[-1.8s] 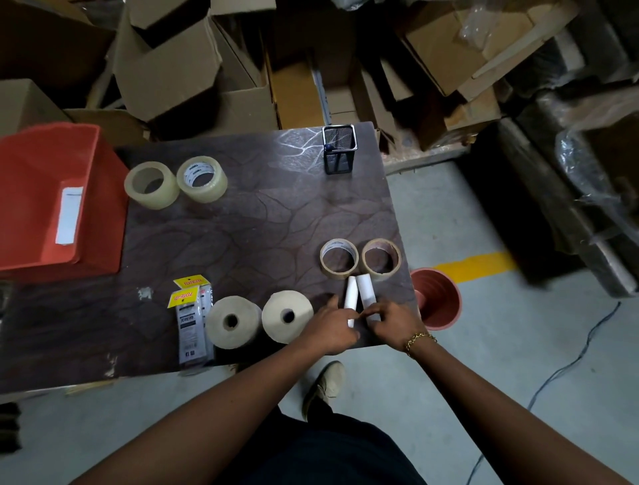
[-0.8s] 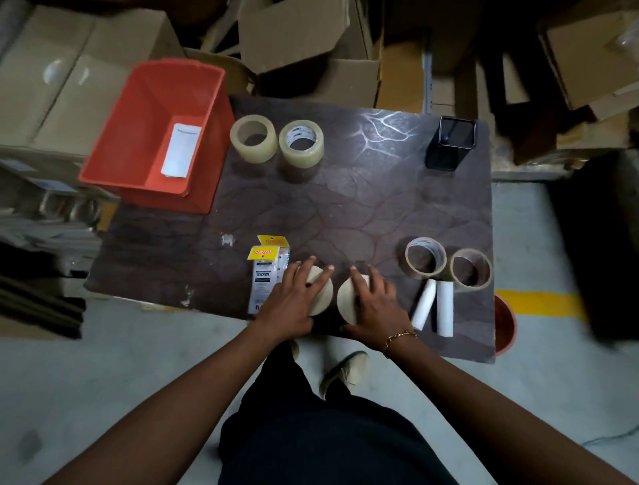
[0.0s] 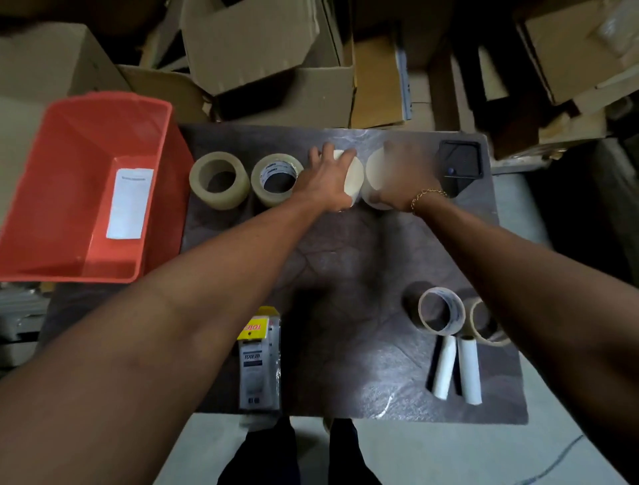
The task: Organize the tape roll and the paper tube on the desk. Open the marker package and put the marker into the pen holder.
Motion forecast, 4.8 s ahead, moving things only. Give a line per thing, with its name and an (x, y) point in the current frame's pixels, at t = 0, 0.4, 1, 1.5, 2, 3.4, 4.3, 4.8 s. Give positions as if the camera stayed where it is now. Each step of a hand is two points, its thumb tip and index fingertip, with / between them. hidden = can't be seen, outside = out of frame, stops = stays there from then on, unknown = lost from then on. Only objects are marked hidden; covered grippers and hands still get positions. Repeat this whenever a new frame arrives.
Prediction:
clear marker package with yellow header: (257, 364) (257, 364) (257, 364) (246, 362) (236, 263) (206, 26) (379, 147) (416, 211)
bunch of blue, pink and purple markers: hidden hidden hidden hidden (214, 303) (182, 204) (347, 303) (473, 394)
left hand: (343, 204)/(350, 155) (345, 204)/(351, 150) (241, 355)/(245, 349) (232, 370)/(240, 364) (223, 278)/(236, 249) (195, 84)/(191, 7) (373, 172)/(405, 135) (417, 239)/(445, 218)
right hand: (369, 199)/(387, 145) (367, 212)/(389, 158) (275, 380)/(275, 369) (258, 382)/(243, 373) (218, 335)/(219, 307) (213, 251)/(199, 183) (340, 273)/(326, 266) (449, 371)/(439, 357)

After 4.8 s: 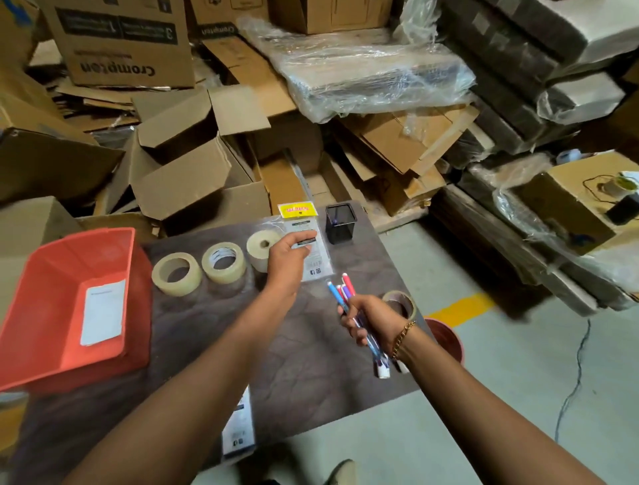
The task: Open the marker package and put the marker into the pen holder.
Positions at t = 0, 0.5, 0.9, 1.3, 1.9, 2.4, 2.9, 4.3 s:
clear marker package with yellow header: (307, 241) (329, 335) (340, 346) stops
clear marker package with yellow header: (239, 422) (239, 422) (239, 422) (239, 422) (239, 422) (239, 422) (239, 422) (232, 255)
bunch of blue, pink and purple markers: (359, 320) (407, 347) (380, 301) (356, 268) (357, 188) (343, 209) (341, 216) (341, 216)
left hand: (308, 252)/(315, 235) (331, 347)/(339, 336) (340, 304)/(356, 317) (342, 266)/(356, 275) (324, 195)/(334, 205) (326, 210)/(330, 214) (257, 291)/(262, 292) (243, 264)/(252, 244)
right hand: (349, 318)/(342, 313) (378, 327)/(389, 336) (377, 268)/(374, 296) (343, 243)/(339, 272) (351, 170)/(356, 182) (334, 200)/(346, 202) (300, 299)/(299, 298) (261, 330)/(239, 328)

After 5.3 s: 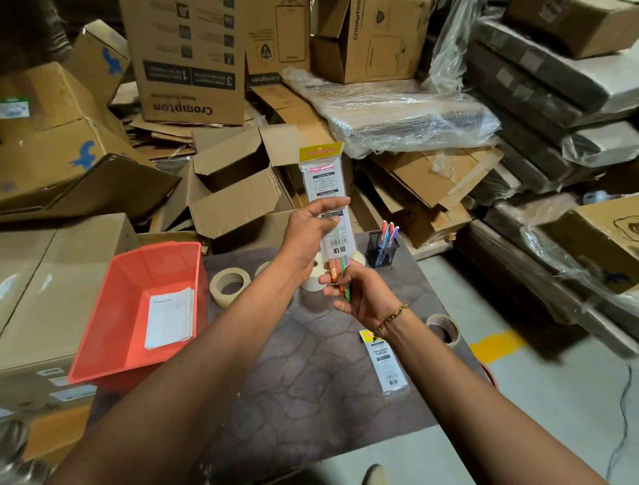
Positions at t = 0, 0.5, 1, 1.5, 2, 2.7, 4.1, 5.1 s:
clear marker package with yellow header: (329, 205) (339, 239) (360, 327) (376, 345) (378, 343) (378, 343) (378, 343) (366, 350)
bunch of orange, green and purple markers: (338, 268) (364, 302) (436, 372) (408, 370) (408, 382) (406, 308) (388, 237) (387, 242)
left hand: (338, 225)/(350, 203) (346, 257)/(354, 239) (364, 342)/(375, 330) (399, 325)/(402, 333) (410, 318)/(411, 333) (386, 303)/(388, 316) (371, 235)/(377, 243) (381, 361)/(386, 353)
right hand: (338, 282)/(326, 267) (361, 304)/(360, 313) (439, 390)/(434, 393) (419, 393)/(416, 396) (386, 347)/(390, 353) (408, 284)/(406, 293) (392, 225)/(393, 218) (388, 379)/(386, 376)

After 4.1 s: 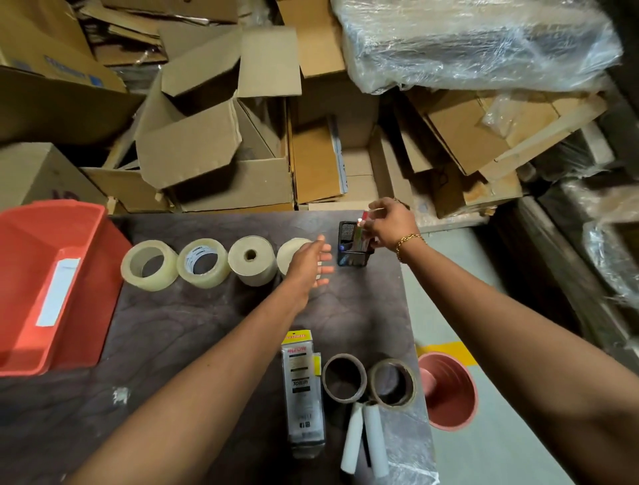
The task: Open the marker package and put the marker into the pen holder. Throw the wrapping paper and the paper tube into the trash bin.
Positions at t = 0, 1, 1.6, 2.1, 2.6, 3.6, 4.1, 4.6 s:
white paper tube: (352, 438) (352, 438) (345, 434) (283, 456) (360, 412) (471, 406) hidden hidden
white paper tube: (375, 440) (375, 440) (364, 430) (301, 452) (383, 410) (478, 407) hidden hidden
clear marker package with yellow header: (316, 393) (311, 393) (292, 421) (283, 429) (359, 389) (469, 402) (469, 382) hidden
clear marker package with yellow header: (302, 388) (299, 371) (289, 387) (287, 380) (357, 316) (420, 380) (416, 393) (416, 393)
left hand: (322, 237)/(332, 249) (290, 413)/(299, 406) (263, 441)/(282, 429) (273, 461)/(276, 447) (342, 421)/(354, 397) (464, 399)/(474, 397) (468, 394)/(468, 389) (468, 370)/(467, 364)
right hand: (362, 224)/(368, 212) (290, 441)/(288, 437) (329, 453)/(335, 438) (280, 460)/(278, 449) (356, 426)/(355, 405) (472, 415)/(469, 397) (483, 413)/(482, 397) (464, 375)/(464, 359)

